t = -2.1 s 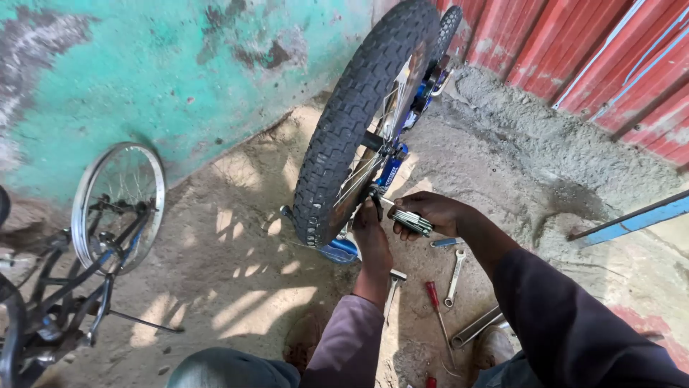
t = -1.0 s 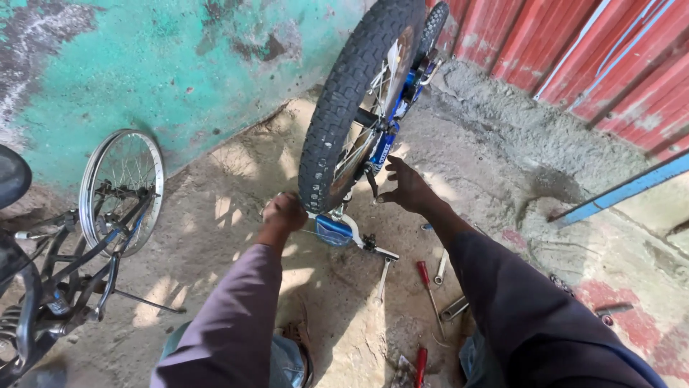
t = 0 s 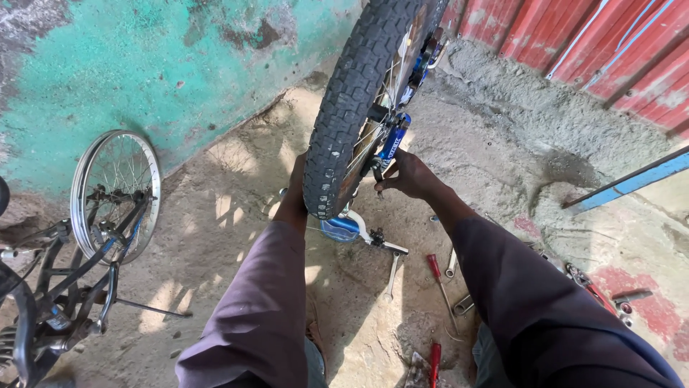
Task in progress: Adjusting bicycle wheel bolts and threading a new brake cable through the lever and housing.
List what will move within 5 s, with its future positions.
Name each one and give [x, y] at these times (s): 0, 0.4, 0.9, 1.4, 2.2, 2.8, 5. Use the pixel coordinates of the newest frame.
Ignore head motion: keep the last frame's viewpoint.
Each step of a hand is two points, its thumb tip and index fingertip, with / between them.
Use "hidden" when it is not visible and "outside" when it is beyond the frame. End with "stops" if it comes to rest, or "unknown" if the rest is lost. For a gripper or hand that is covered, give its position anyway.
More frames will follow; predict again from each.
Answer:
blue children's bicycle: [385, 129] [384, 125] [384, 125] [400, 110] [414, 117] [412, 108] [421, 105]
left hand: [312, 145]/[323, 143] [316, 144]/[328, 148] [328, 146]/[339, 157] [377, 162]/[370, 165] [393, 175]/[370, 170] [399, 140]/[388, 137] [425, 134]/[410, 139]
right hand: [375, 191]/[385, 163] [376, 191]/[386, 162] [411, 133]/[390, 132] [421, 97]/[405, 101] [537, 98]/[539, 55] [502, 86]/[546, 65] [489, 7]/outside

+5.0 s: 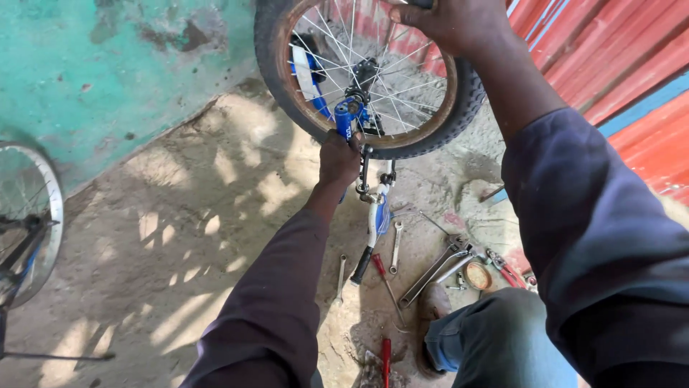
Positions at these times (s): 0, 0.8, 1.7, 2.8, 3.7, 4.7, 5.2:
blue children's bicycle: [350, 108] [409, 104] [384, 118] [367, 115] [377, 121] [369, 117] [365, 119]
left hand: [357, 135]/[343, 141] [413, 138]/[401, 131] [383, 144]/[383, 142] [360, 167]/[351, 172] [372, 171]/[371, 174] [372, 165]/[370, 165] [364, 165]/[364, 166]
right hand: [396, 13]/outside [506, 30]/outside [458, 78]/[517, 23] outside/[600, 6] [367, 183]/[385, 192] [393, 159]/[386, 167] [391, 163]/[381, 169]

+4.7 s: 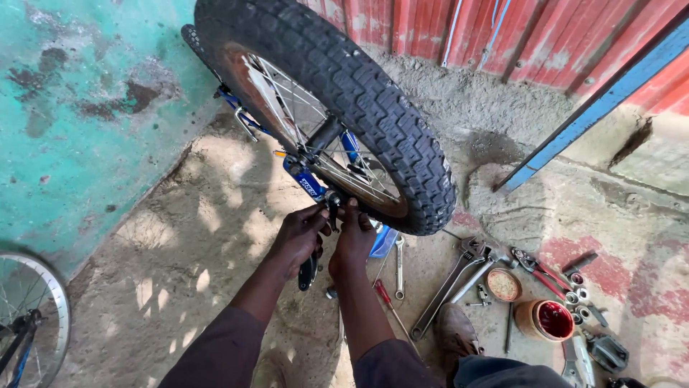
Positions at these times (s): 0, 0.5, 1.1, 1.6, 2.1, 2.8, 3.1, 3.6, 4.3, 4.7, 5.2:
blue children's bicycle: [312, 156] [311, 158] [310, 158] [310, 155] [307, 162] [306, 162] [307, 165] [314, 164] [314, 163] [286, 180] [280, 173]
left hand: [327, 213]/[329, 208] [323, 210]/[326, 207] [326, 207]/[327, 226] [327, 208]/[333, 228] [328, 211]/[330, 224] [342, 214]/[318, 189] [342, 216]/[323, 194] [347, 221]/[324, 198] [337, 217]/[309, 209] [270, 190]/[289, 199] [243, 149]/[246, 146]
right hand: [350, 201]/[343, 213] [350, 205]/[339, 215] [353, 205]/[341, 209] [330, 221]/[367, 207] [326, 220]/[366, 199] [334, 217]/[367, 198] [338, 218]/[368, 198] [336, 220]/[360, 208] [318, 241]/[303, 248] [263, 236]/[296, 240] [281, 199]/[296, 206]

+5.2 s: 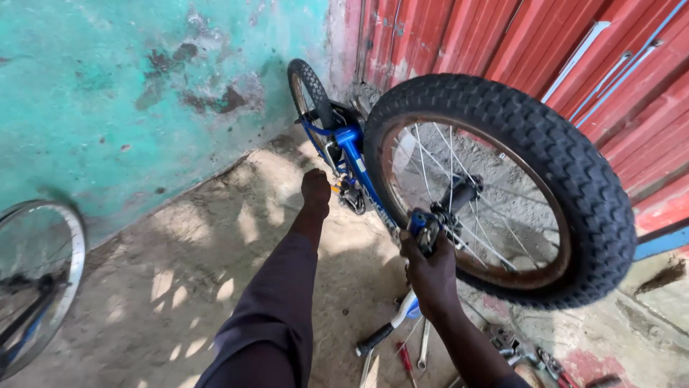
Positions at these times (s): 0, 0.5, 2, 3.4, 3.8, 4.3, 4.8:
blue children's bicycle: [404, 210] [431, 228] [360, 255] [403, 264] [393, 266] [389, 261] [382, 258]
folding hex key multi-tool: [427, 239] [458, 260] [474, 230] [594, 238] [535, 225] [457, 279] [465, 287]
left hand: [323, 176]/[326, 174] [337, 162]/[344, 167] [278, 228]/[285, 240] [456, 231]/[449, 216] [461, 239]/[451, 224] [424, 239]/[424, 245] [432, 234]/[430, 235]
right hand: [401, 233]/[408, 243] [435, 249]/[434, 237] [445, 223]/[447, 213] [586, 210]/[595, 205] [524, 207]/[529, 205] [468, 251]/[456, 259] [484, 259]/[462, 268]

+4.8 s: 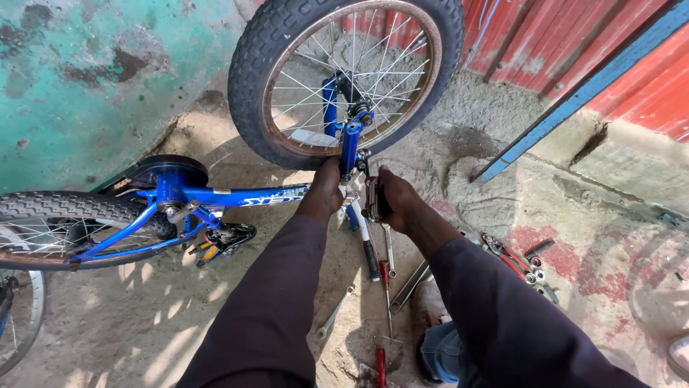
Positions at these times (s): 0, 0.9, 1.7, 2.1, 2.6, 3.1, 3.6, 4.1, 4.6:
blue children's bicycle: [301, 192] [303, 193] [300, 192] [300, 192] [300, 192] [301, 194] [297, 195] [304, 188] [308, 175]
folding hex key multi-tool: [374, 198] [373, 205] [374, 185] [370, 185] [364, 176] [365, 179] [363, 179] [386, 167] [375, 169]
right hand: [387, 168]/[368, 182] [368, 183]/[370, 188] [373, 169]/[357, 174] [370, 169]/[353, 176] [357, 178]/[360, 194] [355, 188]/[375, 185] [358, 194]/[369, 188] [367, 182]/[381, 178] [355, 179]/[363, 177]

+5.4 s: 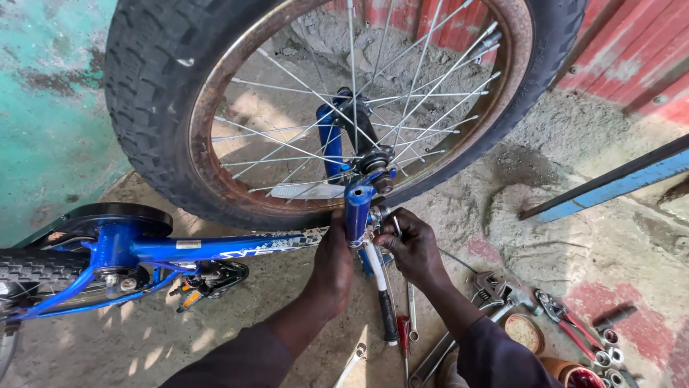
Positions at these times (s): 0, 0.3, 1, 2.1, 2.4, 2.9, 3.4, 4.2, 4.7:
blue children's bicycle: [310, 228] [309, 228] [311, 236] [311, 228] [313, 229] [310, 229] [308, 241] [319, 230] [326, 223]
folding hex key multi-tool: [396, 228] [399, 227] [403, 233] [404, 219] [406, 220] [403, 219] [408, 212] [424, 209] [420, 214]
left hand: [337, 219]/[354, 211] [364, 245]/[354, 226] [390, 235]/[366, 223] [389, 237]/[364, 219] [390, 233]/[367, 231] [387, 235]/[365, 231] [391, 232]/[366, 227] [401, 228]/[374, 225] [402, 233]/[371, 216]
right hand: [372, 239]/[382, 240] [377, 237]/[387, 241] [380, 236]/[387, 244] [392, 218]/[380, 199] [390, 211]/[382, 199] [386, 211]/[374, 204] [388, 208]/[394, 214] [395, 201]/[411, 216] [396, 204]/[394, 198]

